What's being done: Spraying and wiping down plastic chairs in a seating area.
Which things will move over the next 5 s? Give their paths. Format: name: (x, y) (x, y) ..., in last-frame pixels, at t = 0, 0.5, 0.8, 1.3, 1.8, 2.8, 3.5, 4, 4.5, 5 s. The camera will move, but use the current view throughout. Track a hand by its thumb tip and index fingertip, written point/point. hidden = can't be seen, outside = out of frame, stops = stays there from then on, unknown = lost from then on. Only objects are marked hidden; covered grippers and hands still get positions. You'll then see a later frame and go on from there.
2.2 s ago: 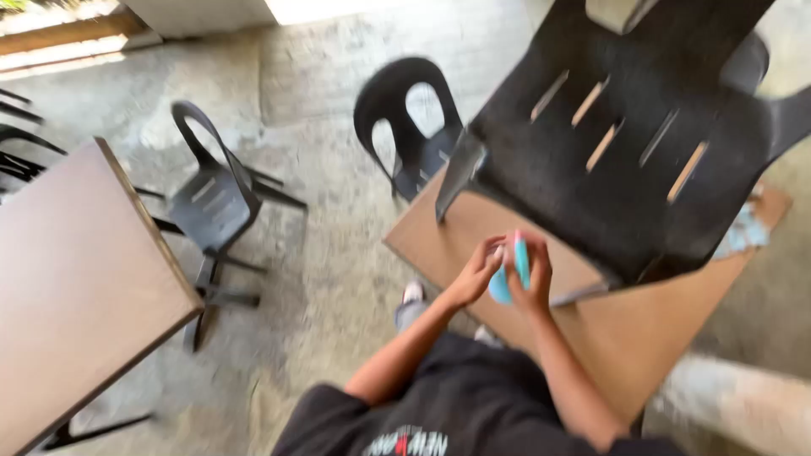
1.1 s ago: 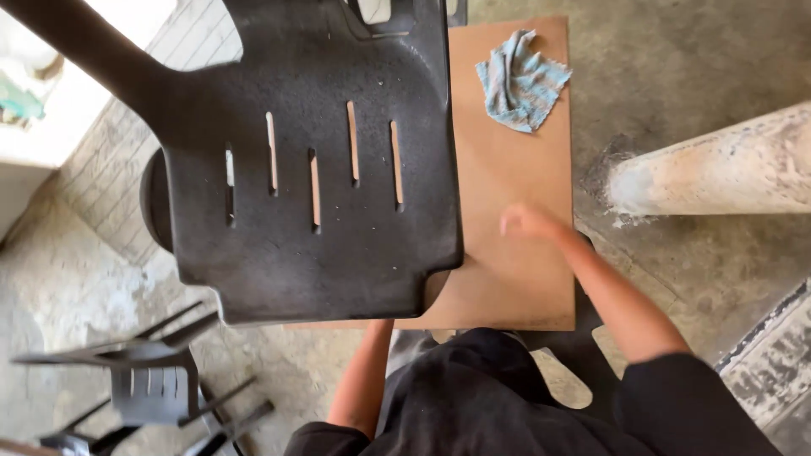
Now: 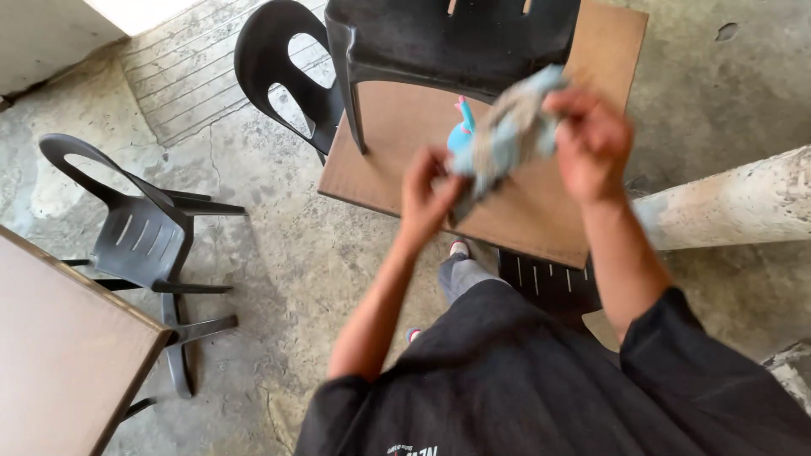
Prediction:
blue-grey cleaning cloth: (507, 133) (442, 90) (430, 117) (429, 59) (381, 47) outside (434, 21) (491, 57) (524, 45) (507, 44)
left hand: (468, 174)/(457, 159) (409, 71)/(408, 41) (333, 44)/(343, 23) (313, 61)/(322, 38) (348, 41)/(335, 17) (386, 93)/(377, 66) (386, 81)/(379, 60) (368, 51)/(362, 42) (367, 60)/(364, 49) (412, 150)/(413, 139)
right hand: (552, 122)/(550, 99) (443, 97)/(440, 54) (440, 108)/(410, 87) (432, 77)/(431, 63) (392, 43)/(363, 34) (476, 1)/outside (406, 57)/outside (511, 90)/(497, 55) (549, 60)/(533, 36) (519, 74)/(510, 46)

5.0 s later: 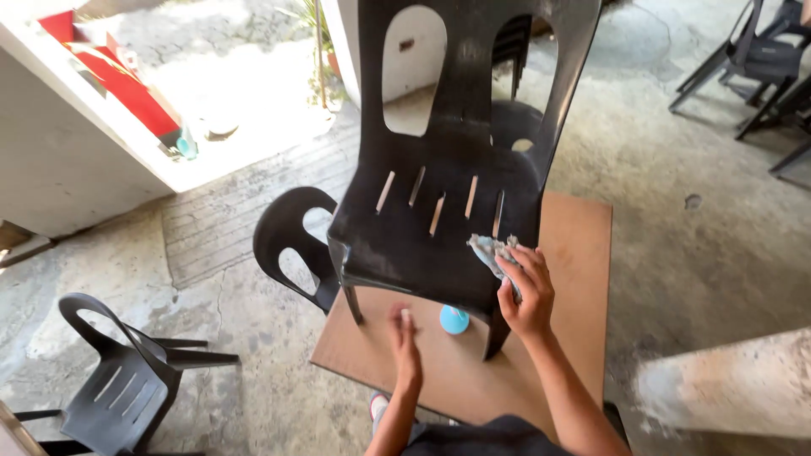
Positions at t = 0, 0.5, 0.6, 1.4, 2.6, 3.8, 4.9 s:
black plastic chair: (438, 210) (438, 210) (439, 234) (419, 235) (431, 224) (445, 230) (393, 298)
blue-grey cleaning cloth: (495, 256) (473, 265) (475, 261) (464, 260) (478, 250) (453, 290) (475, 332)
left hand: (408, 319)/(409, 307) (466, 320)/(479, 311) (465, 320)/(475, 313) (462, 324)/(464, 306) (478, 313)/(483, 306) (400, 322)/(383, 309) (348, 302)/(358, 303)
right hand: (505, 280)/(498, 259) (466, 274)/(457, 245) (467, 272)/(460, 241) (460, 269)/(454, 242) (473, 262)/(465, 236) (457, 310)/(433, 290) (478, 347)/(484, 331)

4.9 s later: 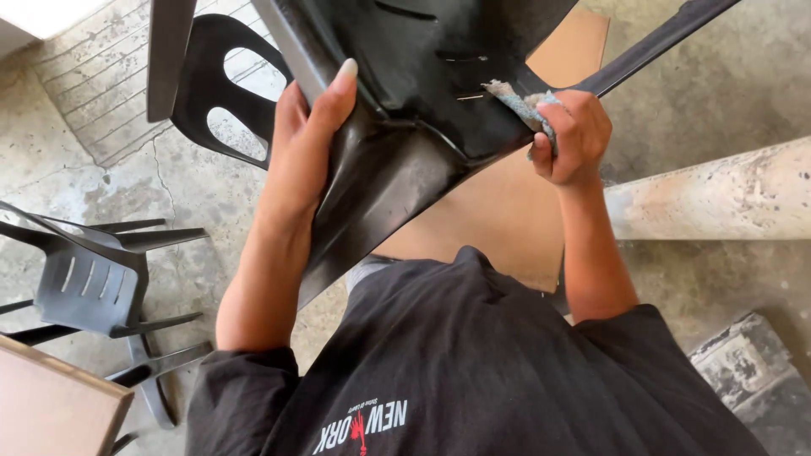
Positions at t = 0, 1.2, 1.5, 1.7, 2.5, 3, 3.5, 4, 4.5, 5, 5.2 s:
black plastic chair: (424, 57) (470, 60) (484, 76) (499, 82) (519, 73) (479, 95) (477, 107) (410, 130) (436, 109) (399, 145) (388, 153)
blue-grey cleaning cloth: (527, 108) (495, 133) (483, 178) (498, 184) (535, 150) (559, 172) (537, 168) (534, 171) (549, 134) (547, 146) (538, 171)
left hand: (344, 80)/(357, 85) (511, 22)/(461, 53) (556, 61)/(494, 85) (577, 63)/(508, 81) (543, 31)/outside (485, 96)/(483, 45) (590, 180)/(599, 142) (525, 208)/(522, 197) (537, 194)/(539, 186) (508, 206)/(508, 194) (497, 216)/(509, 196)
right hand: (533, 127)/(540, 104) (493, 164)/(504, 129) (480, 191)/(498, 177) (484, 193)/(507, 179) (536, 153)/(531, 158) (558, 162)/(539, 150) (541, 147)/(526, 135) (539, 188)/(527, 168) (551, 103)/(563, 77) (543, 120)/(546, 96) (520, 151)/(546, 122)

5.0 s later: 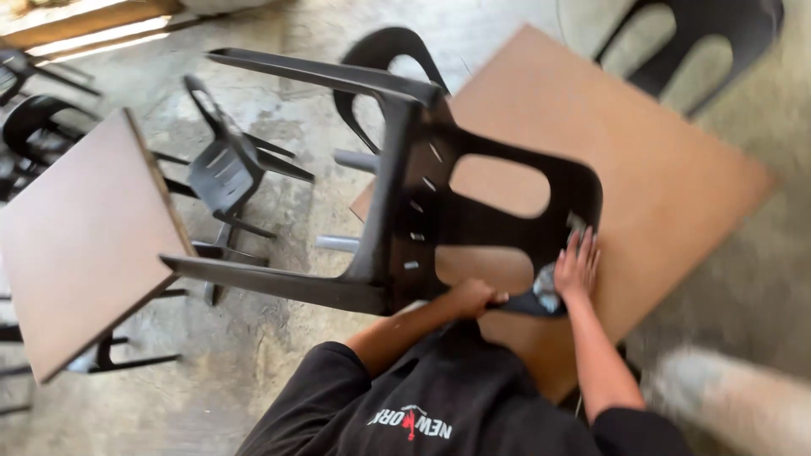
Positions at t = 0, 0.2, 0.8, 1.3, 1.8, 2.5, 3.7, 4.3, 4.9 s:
black plastic chair: (421, 209) (408, 211) (405, 233) (404, 237) (378, 223) (392, 231) (391, 210) (427, 223) (446, 215)
blue-grey cleaning cloth: (554, 276) (537, 294) (478, 227) (485, 238) (529, 279) (489, 149) (559, 238) (516, 268) hidden
left hand: (488, 309)/(497, 298) (475, 313)/(497, 301) (473, 333)/(477, 332) (471, 335)/(476, 329) (461, 319)/(483, 303) (467, 333)/(492, 319) (459, 313)/(484, 302) (424, 320)/(423, 316) (379, 257)/(377, 244)
right hand: (561, 250)/(575, 230) (528, 267)/(570, 254) (452, 246)/(467, 219) (479, 230)/(494, 219) (532, 293)/(530, 271) (478, 175)/(478, 154) (552, 260)/(552, 236) (529, 270)/(510, 255) (508, 242)/(516, 225)

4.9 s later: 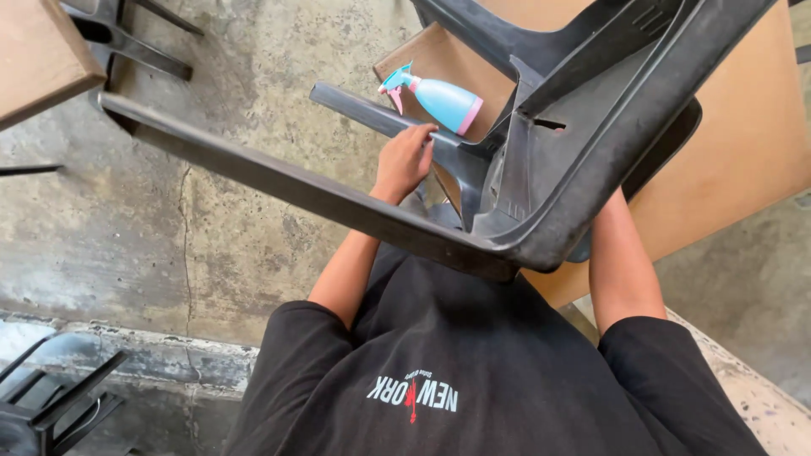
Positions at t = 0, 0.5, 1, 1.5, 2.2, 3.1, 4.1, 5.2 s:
black plastic chair: (558, 133) (561, 84) (566, 100) (504, 106) (493, 125) (493, 125) (493, 125) (528, 95)
blue and pink spray bottle: (441, 103) (441, 65) (436, 115) (359, 231) (458, 376) (656, 310) (671, 328) (671, 328)
blue-grey cleaning cloth: hidden hidden hidden (500, 210) (490, 326) (609, 285) (564, 254) (561, 222)
left hand: (432, 146)/(438, 129) (406, 50)/(395, 55) (444, 128)/(440, 115) (364, 184)/(359, 177) (484, 328)/(482, 312) (517, 251)/(532, 230) (510, 260)/(521, 253) (496, 202)/(485, 183)
right hand: (590, 184)/(608, 164) (600, 181)/(613, 167) (575, 141)/(581, 130) (501, 216)/(487, 201) (461, 307)/(472, 285) (635, 250)/(655, 265) (607, 248)/(605, 254) (509, 218)/(513, 194)

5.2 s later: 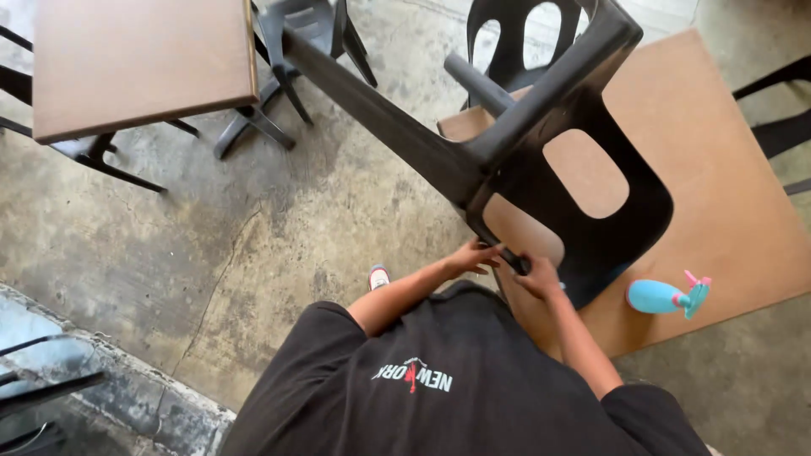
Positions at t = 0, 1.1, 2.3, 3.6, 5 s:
black plastic chair: (532, 158) (413, 104) (442, 173) (476, 209) (487, 183)
blue-grey cleaning cloth: (558, 284) (459, 261) (404, 263) (432, 239) (462, 254)
left hand: (504, 247)/(494, 239) (394, 219)/(392, 203) (392, 240)/(395, 247) (444, 220)/(435, 207) (440, 195)/(448, 156)
right hand: (512, 277)/(516, 258) (418, 238)/(422, 246) (406, 266)/(405, 279) (445, 229)/(441, 242) (456, 250)/(463, 256)

